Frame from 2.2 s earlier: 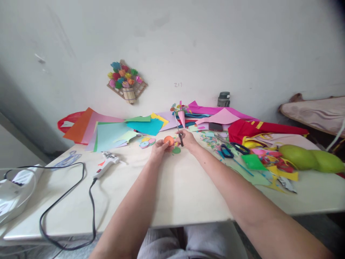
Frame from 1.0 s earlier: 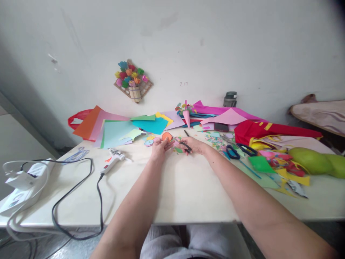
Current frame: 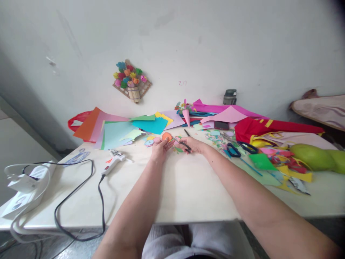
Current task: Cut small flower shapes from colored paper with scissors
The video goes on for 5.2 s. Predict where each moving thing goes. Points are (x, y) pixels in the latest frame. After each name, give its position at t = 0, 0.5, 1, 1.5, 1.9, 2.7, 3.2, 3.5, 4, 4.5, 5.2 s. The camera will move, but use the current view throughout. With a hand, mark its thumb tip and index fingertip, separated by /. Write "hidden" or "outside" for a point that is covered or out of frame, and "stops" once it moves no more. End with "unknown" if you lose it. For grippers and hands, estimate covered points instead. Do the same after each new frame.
right hand: (175, 148)/(179, 146) (175, 149)/(179, 147) (175, 148)/(179, 147) (176, 146)/(179, 146) (178, 147)/(178, 146) (175, 148)/(179, 147) (174, 148)/(179, 147) (174, 148)/(178, 147) (177, 145)/(180, 148) (178, 142)/(181, 149) (178, 147)/(180, 148)

